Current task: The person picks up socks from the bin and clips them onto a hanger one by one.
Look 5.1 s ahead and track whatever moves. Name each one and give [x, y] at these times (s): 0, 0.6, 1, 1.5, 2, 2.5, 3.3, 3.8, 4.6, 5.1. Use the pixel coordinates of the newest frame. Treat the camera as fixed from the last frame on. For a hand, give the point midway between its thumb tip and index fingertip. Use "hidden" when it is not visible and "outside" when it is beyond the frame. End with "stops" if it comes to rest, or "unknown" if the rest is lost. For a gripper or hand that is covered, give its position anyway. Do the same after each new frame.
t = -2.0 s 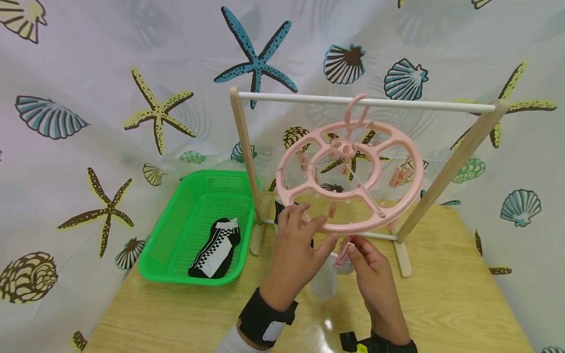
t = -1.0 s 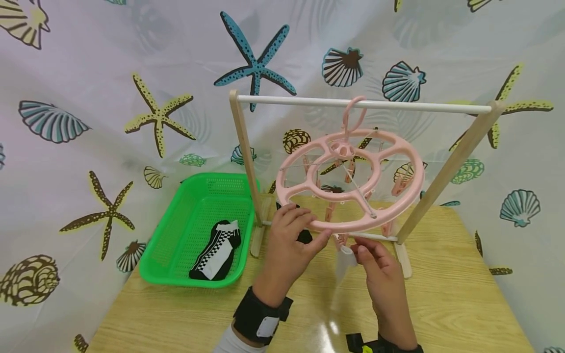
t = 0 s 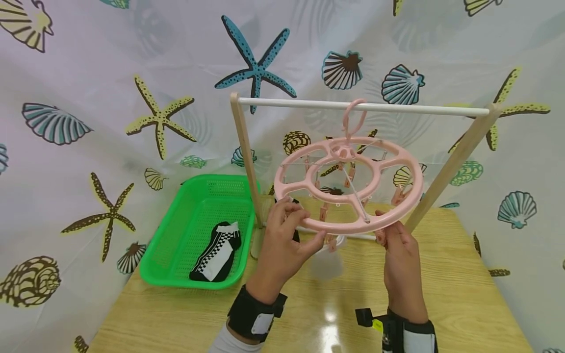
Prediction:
black and white checkered sock: [215, 254] [215, 254] [215, 254] [215, 254] [215, 254] [215, 254] [227, 244] [239, 223] [282, 256] [328, 276]
left hand: [318, 224] [313, 223] [310, 223] [291, 216] [239, 206] [235, 212] [231, 223] [239, 210] [278, 252] [321, 269]
right hand: [378, 212] [369, 227] [364, 236] [362, 241] [359, 243] stops

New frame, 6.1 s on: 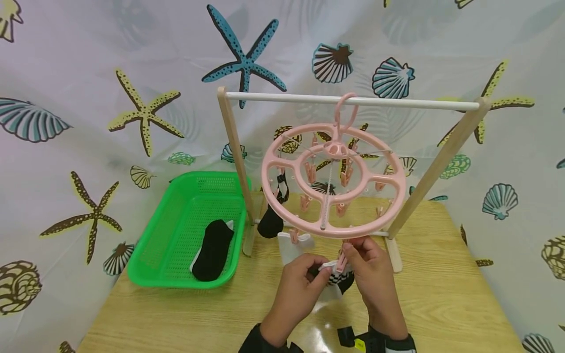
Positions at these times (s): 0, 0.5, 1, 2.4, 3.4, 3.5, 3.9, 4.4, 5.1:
black and white checkered sock: [336, 277] [335, 274] [331, 280] [302, 252] stops
left hand: [331, 262] [328, 259] [321, 252] [325, 229] [316, 225] [315, 225] [312, 224] [310, 224] [301, 214]
right hand: [342, 240] [339, 241] [337, 240] [350, 238] [374, 218] [372, 220] [366, 230] [363, 236] [354, 239]

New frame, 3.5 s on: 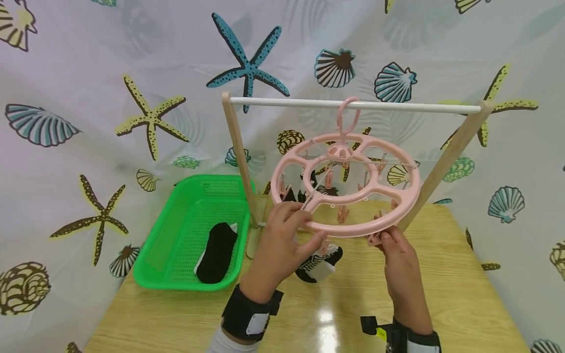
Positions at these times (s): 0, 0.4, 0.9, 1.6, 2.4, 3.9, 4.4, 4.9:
black sock: [217, 253] [217, 253] [217, 253] [217, 253] [217, 253] [224, 246] [245, 231] [303, 308]
left hand: [318, 227] [315, 226] [313, 226] [304, 216] [232, 204] [232, 215] [244, 221] [302, 278]
right hand: [375, 222] [369, 233] [366, 239] [357, 241] [355, 244] stops

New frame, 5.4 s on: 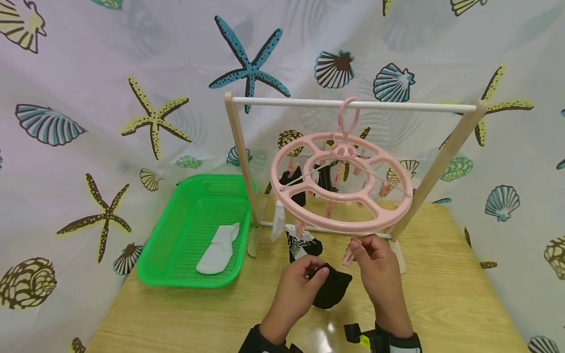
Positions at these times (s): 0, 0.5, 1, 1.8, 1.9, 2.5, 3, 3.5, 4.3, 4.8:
black sock: [330, 286] [340, 275] [344, 276] [343, 277] [343, 276] [339, 275] [336, 276] [310, 245] stops
left hand: [328, 263] [334, 255] [336, 254] [336, 252] [333, 251] [334, 227] [330, 221] [324, 220] [317, 221] [316, 220]
right hand: [349, 240] [349, 238] [350, 239] [347, 240] [346, 239] [342, 241] [338, 239] [372, 233] [371, 222] [372, 227]

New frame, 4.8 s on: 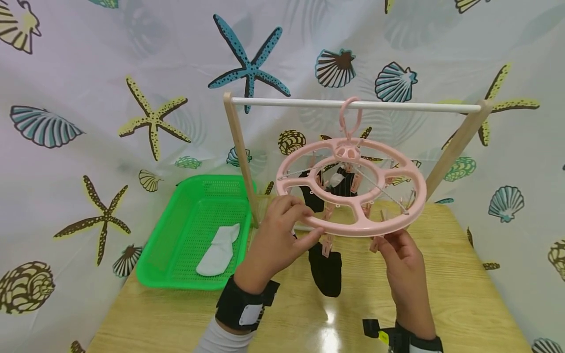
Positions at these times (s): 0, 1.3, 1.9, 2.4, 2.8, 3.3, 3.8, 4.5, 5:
white sock: [218, 250] [218, 250] [218, 250] [226, 250] [233, 242] [247, 227] [290, 250] [334, 276] [338, 278]
left hand: [317, 223] [285, 203] [232, 208] [231, 226] [235, 223] [251, 218] [290, 249] [340, 260] [345, 255]
right hand: [374, 229] [368, 234] [360, 239] [358, 240] stops

